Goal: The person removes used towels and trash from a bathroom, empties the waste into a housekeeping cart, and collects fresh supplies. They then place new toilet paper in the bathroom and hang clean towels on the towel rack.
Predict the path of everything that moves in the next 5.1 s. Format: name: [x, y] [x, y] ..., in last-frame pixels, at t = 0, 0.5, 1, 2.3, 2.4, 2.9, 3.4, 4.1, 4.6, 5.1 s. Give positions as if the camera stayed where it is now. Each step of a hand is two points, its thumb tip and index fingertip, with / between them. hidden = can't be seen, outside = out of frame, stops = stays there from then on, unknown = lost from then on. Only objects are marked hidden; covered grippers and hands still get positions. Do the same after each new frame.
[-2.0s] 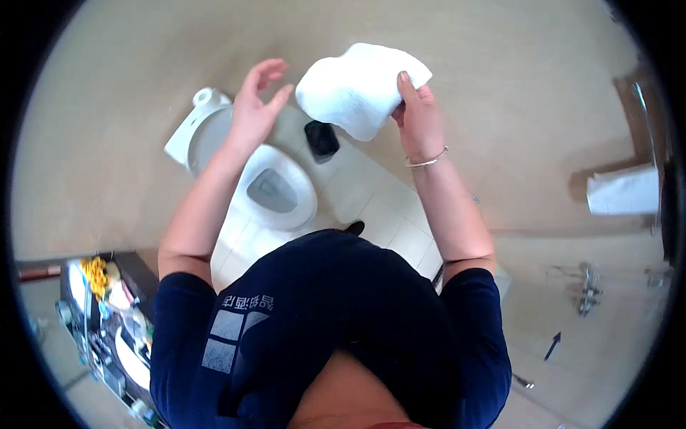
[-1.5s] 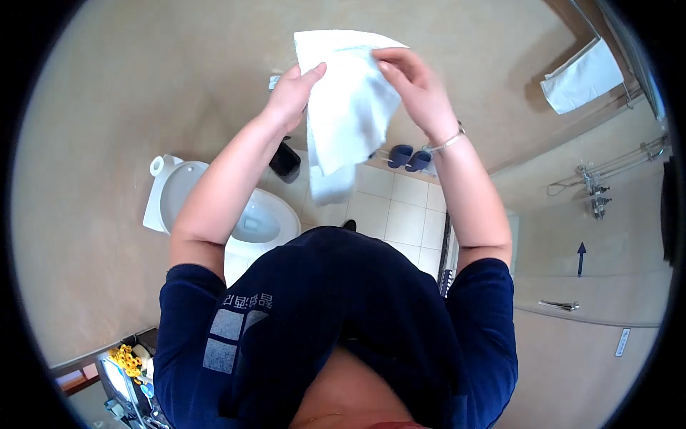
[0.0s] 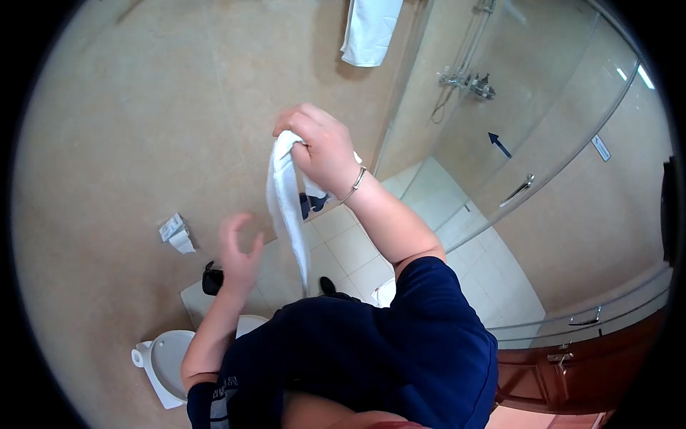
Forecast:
white hand towel: [286, 193] [322, 160] [320, 143] [433, 44] [431, 35] [434, 33] outside [370, 10] [377, 13] [378, 6]
white hand towel: [370, 30] [370, 30] [370, 30] outside [369, 2] [374, 2] [312, 9] [333, 24] stops
left hand: [264, 236]/[250, 217] [268, 174]/[301, 171] [314, 156]/[317, 139] outside outside outside outside outside outside outside
right hand: [297, 138]/[283, 134] [325, 133]/[322, 123] [361, 168]/[365, 151] [441, 45]/[450, 47] [434, 35]/[450, 38] [434, 21]/[448, 22] outside outside outside [398, 1]/outside

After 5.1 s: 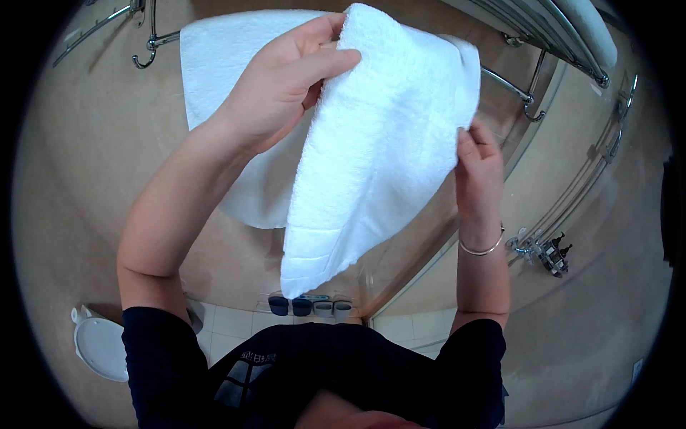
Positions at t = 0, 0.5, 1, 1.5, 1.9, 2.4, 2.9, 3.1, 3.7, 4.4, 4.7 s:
white hand towel: [381, 145] [418, 139] [375, 130] [389, 156] [346, 86] hidden hidden hidden hidden hidden hidden
left hand: [358, 48]/[375, 31] outside [384, 31]/[369, 25] [390, 28]/[355, 21] [334, 168]/[335, 148] [249, 412]/[248, 412] [300, 407]/[303, 404] [337, 401]/[338, 397] outside outside outside
right hand: [459, 130]/[449, 115] [499, 52]/[493, 46] [439, 56]/[433, 32] [458, 41]/[462, 36] [458, 19]/[461, 12] [257, 214]/[253, 207] [192, 330]/[187, 336] [197, 359]/[195, 368] outside unknown

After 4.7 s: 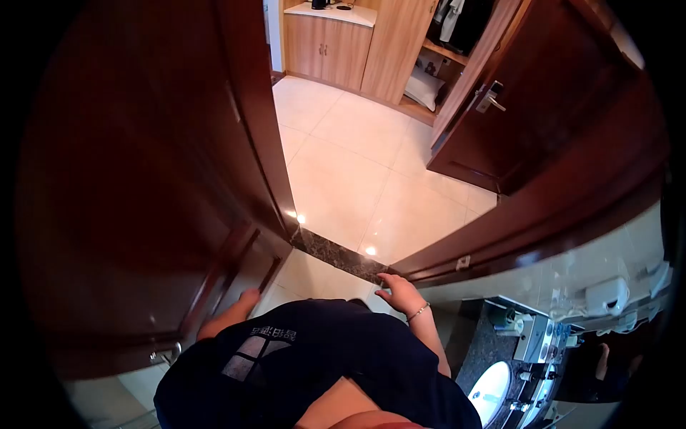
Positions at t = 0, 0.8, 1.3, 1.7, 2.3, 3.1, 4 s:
left hand: [261, 295]/[261, 291] [282, 243]/[282, 247] [319, 137]/[318, 141] [325, 123]/[324, 127] [330, 137]/[331, 142] [335, 157]/[336, 158] [425, 204]/[423, 206]
right hand: [379, 293]/[381, 276] [402, 168]/[401, 162] [421, 235]/[421, 237] [427, 187]/[426, 189] [429, 106]/[428, 108] [385, 163]/[387, 165] [421, 258]/[420, 263]

